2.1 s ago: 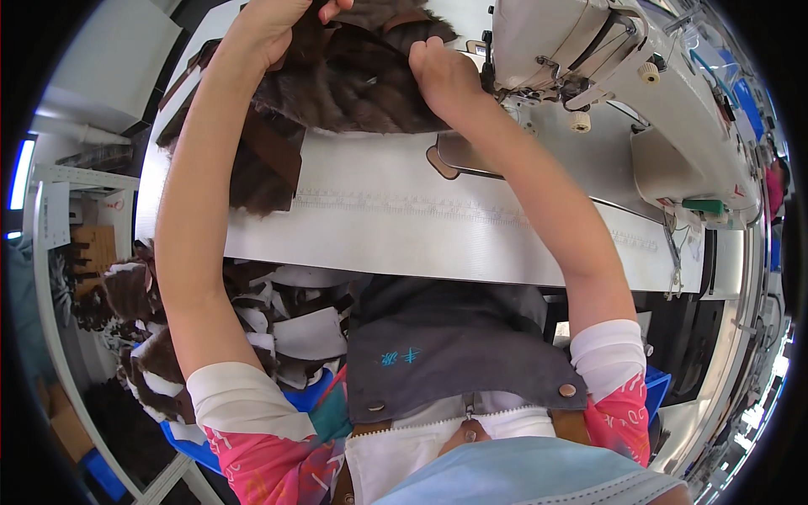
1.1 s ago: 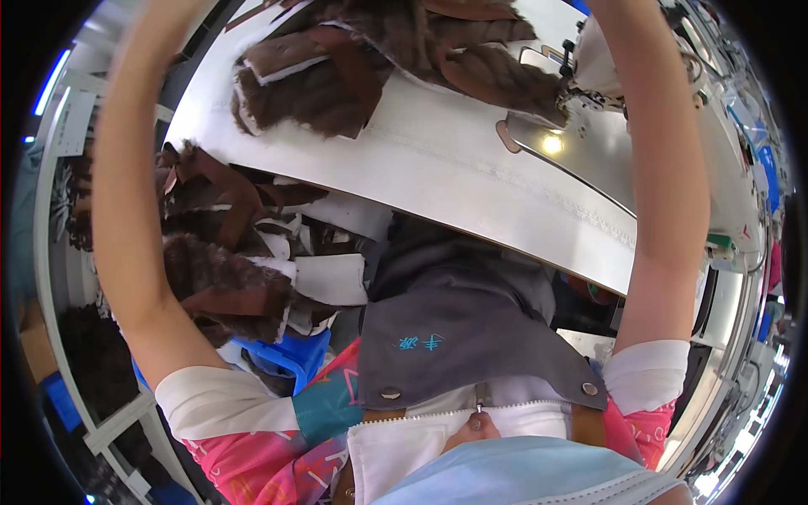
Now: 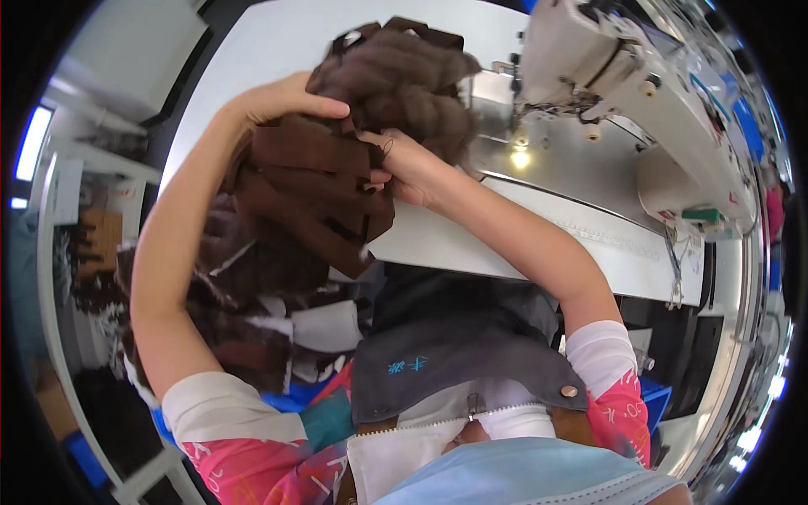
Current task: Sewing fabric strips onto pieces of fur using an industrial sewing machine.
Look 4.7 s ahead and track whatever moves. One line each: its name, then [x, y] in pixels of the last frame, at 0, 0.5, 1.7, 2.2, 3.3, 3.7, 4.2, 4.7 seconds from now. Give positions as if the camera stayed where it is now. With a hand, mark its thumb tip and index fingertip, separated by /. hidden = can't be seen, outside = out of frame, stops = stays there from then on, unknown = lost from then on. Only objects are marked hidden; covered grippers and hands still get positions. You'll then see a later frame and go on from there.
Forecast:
bundle of brown fur pieces with sewn strips: [347, 145] [114, 296] [238, 317] stops
bunch of brown fabric strips: hidden hidden [591, 230] [583, 203] [573, 206] [567, 222] [551, 271] [525, 253]
stack of brown fur pieces with white backing: hidden hidden hidden [238, 363] [186, 475] [155, 288] [409, 196] [425, 166]
left hand: [346, 110]/[359, 84] [90, 301]/[78, 261] [163, 397]/[153, 386] [207, 357]/[195, 367] outside [123, 392]/[105, 388] [376, 202]/[404, 171] [390, 201]/[386, 154]
right hand: [347, 120]/[341, 133] [112, 306]/[125, 317] [591, 195]/[572, 187] [592, 153]/[568, 150] [571, 154]/[547, 151] [564, 165]/[540, 166] [551, 198]/[523, 197] [534, 156]/[518, 146]

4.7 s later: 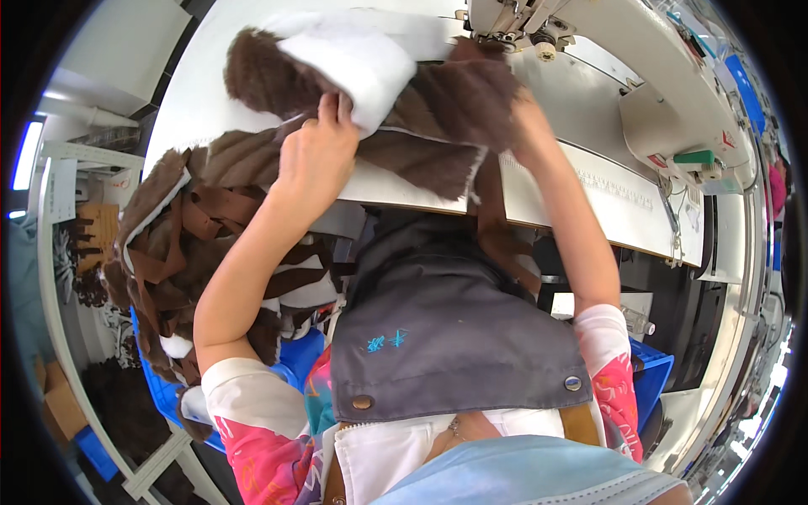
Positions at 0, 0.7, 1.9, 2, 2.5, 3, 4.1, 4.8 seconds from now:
bunch of brown fabric strips: [492, 189] [526, 156] [455, 188] [466, 197] [431, 184] [421, 180] [433, 180] [506, 157]
brown fur piece with white backing: hidden hidden [312, 18] [312, 18] [312, 18] outside [374, 79] [363, 84]
brown fur piece with white backing: hidden hidden hidden [356, 96] [360, 63] stops
stack of brown fur pieces with white backing: [372, 107] [312, 147] stops
left hand: [345, 146]/[336, 102] [256, 9]/outside [215, 18]/outside [327, 107]/[365, 62] [340, 29]/[355, 4] unknown
right hand: [489, 88]/[474, 83] [527, 134]/[505, 140] [445, 154]/[403, 126] [451, 157]/[413, 128] [444, 165]/[394, 134] [445, 163]/[393, 129] [454, 161]/[419, 129] [497, 135]/[475, 166]

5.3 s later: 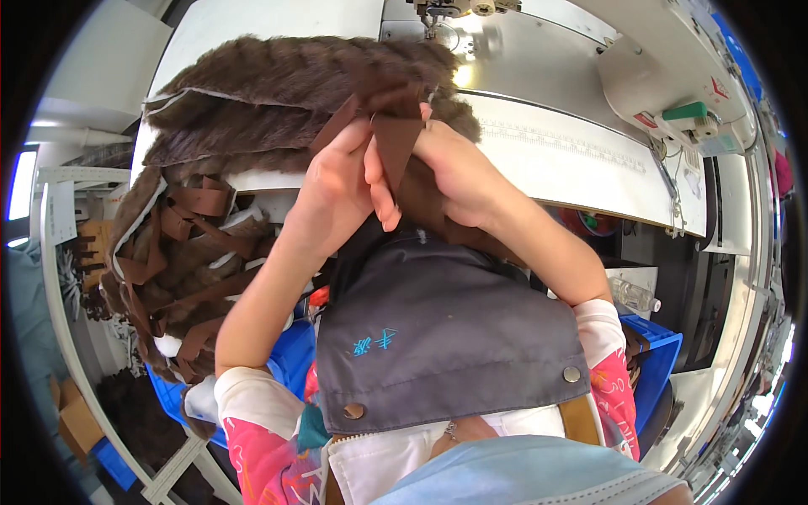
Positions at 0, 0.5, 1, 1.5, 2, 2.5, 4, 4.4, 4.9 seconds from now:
bunch of brown fabric strips: [401, 139] [404, 115] [334, 148] [159, 132] [328, 63] [300, 27] [384, 50] [388, 54] [367, 30]
brown fur piece with white backing: [303, 71] [303, 71] [303, 71] [318, 72] [346, 127] [306, 63] [307, 30] stops
left hand: [367, 179]/[397, 94] [338, 120]/[354, 112] [335, 143]/[368, 123] [178, 6]/outside [334, 81]/[349, 57] [363, 46]/[382, 27] [413, 78]/[416, 70] [408, 74]/[421, 67] [382, 41]/[389, 34]
right hand: [386, 128]/[366, 176] [395, 114]/[394, 137] [384, 196]/[355, 128] [448, 91]/[437, 72] [399, 173]/[393, 111] [413, 140]/[408, 101] [437, 66]/[434, 73] [426, 71]/[418, 84] [389, 100]/[398, 106]

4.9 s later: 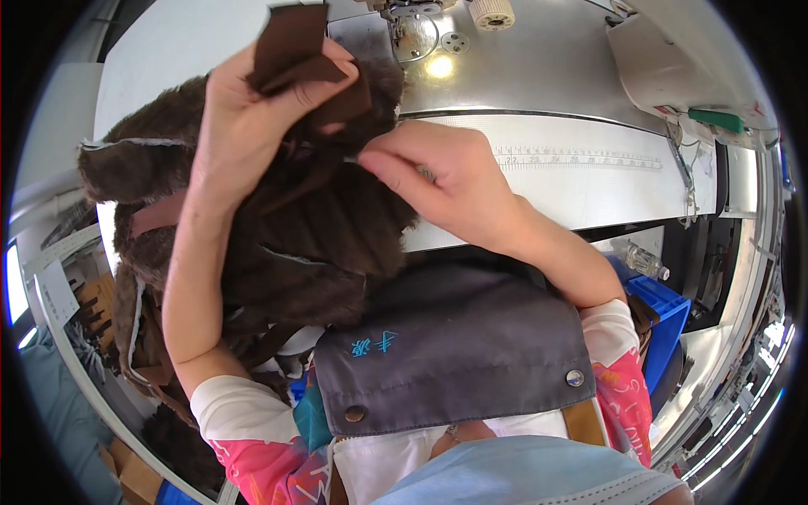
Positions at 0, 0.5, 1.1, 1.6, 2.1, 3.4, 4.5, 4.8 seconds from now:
bunch of brown fabric strips: [303, 69] [363, 84] [351, 88] [352, 140] [368, 122] [366, 100] [301, 112] [329, 108]
brown fur piece with white backing: [196, 116] [244, 114] [247, 108] [257, 91] [249, 91] [243, 78] [227, 48] [227, 48]
brown fur piece with white backing: [151, 170] [151, 170] [151, 170] [151, 170] [151, 170] [151, 170] [186, 160] [206, 143]
left hand: [330, 81]/[338, 66] [392, 81]/[395, 82] [374, 61]/[382, 52] [344, 124]/[384, 95] [353, 111]/[395, 72] [350, 82]/[383, 56] [293, 126]/[307, 79] [325, 117]/[363, 85]
right hand: [363, 168]/[375, 166] [432, 147]/[408, 126] [435, 116]/[407, 99] [437, 107]/[406, 89] [441, 90]/[413, 72] [442, 79]/[412, 62] [329, 82]/[317, 45] [414, 109]/[397, 80]

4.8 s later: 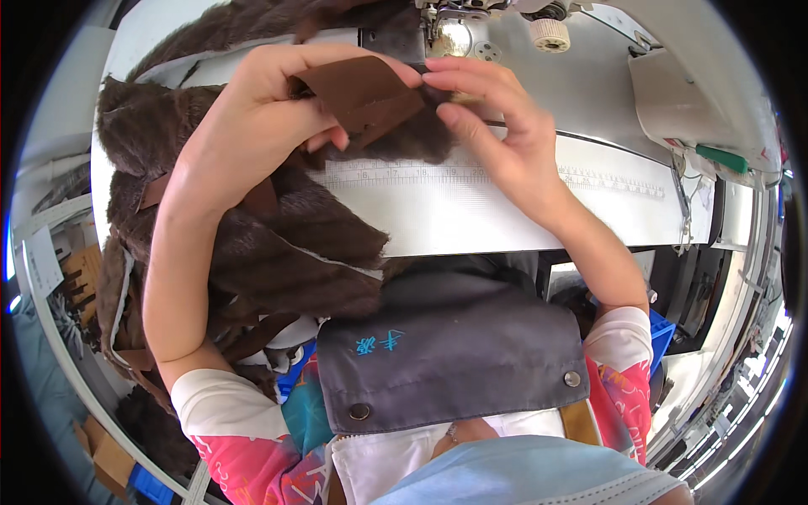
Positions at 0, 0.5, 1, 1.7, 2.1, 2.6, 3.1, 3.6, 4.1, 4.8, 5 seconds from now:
bunch of brown fabric strips: [360, 98] [358, 131] [335, 115] [375, 128] [396, 140] [389, 106] [383, 109] [374, 138] [392, 70] [374, 99] [394, 151]
brown fur piece with white backing: [196, 120] [196, 120] [196, 120] [196, 120] [196, 120] [196, 120] [196, 120] [196, 120] [226, 113] [247, 107] [257, 107]
left hand: [357, 107]/[398, 80] [407, 46]/[434, 101] [258, 24]/[345, 36] [416, 125]/[437, 107] [379, 60]/[434, 91] [420, 105]/[426, 101] [449, 140]/[442, 103] [408, 121]/[415, 111] [411, 84]/[398, 83] [418, 83]/[404, 87] [386, 132]/[419, 100]
right hand: [445, 113]/[432, 80] [439, 122]/[427, 111] [453, 121]/[452, 113] [464, 88]/[455, 61] [470, 100]/[467, 96] [511, 91]/[507, 67] [456, 134]/[461, 123] [454, 131]/[443, 125] [468, 148]/[429, 123] [466, 128]/[436, 104] [467, 127]/[440, 107]

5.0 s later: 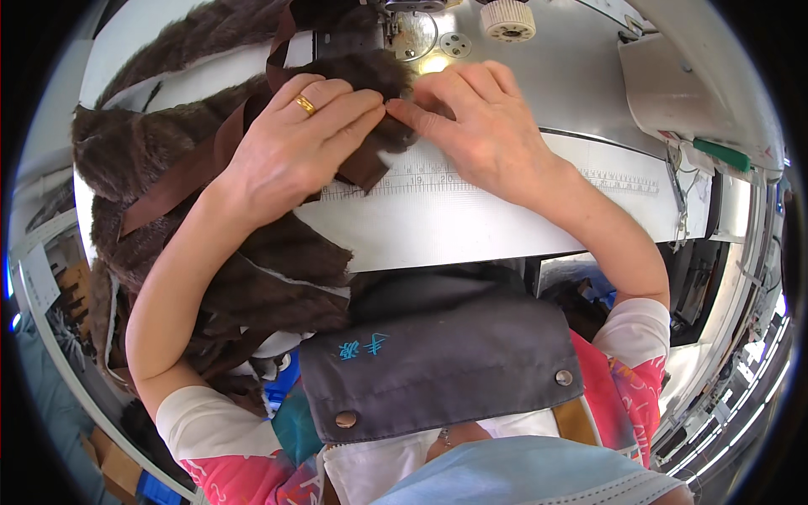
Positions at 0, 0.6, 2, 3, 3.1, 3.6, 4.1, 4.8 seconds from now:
bunch of brown fabric strips: [353, 162] [357, 100] hidden [202, 128] [207, 103] [327, 92] [348, 98] [275, 139]
brown fur piece with white backing: [215, 126] [213, 87] [132, 97] stops
brown fur piece with white backing: [284, 250] [284, 250] [284, 250] [320, 126] [322, 105] [269, 76] [269, 76] [322, 98]
left hand: [345, 141]/[377, 105] [312, 83]/[385, 50] unknown
right hand: [435, 128]/[404, 109] [440, 80]/[403, 59] [393, 162]/[371, 152] [407, 151]/[393, 119] [404, 139]/[391, 108] [425, 115]/[411, 95] [386, 97]/[377, 81] [385, 162]/[382, 132]

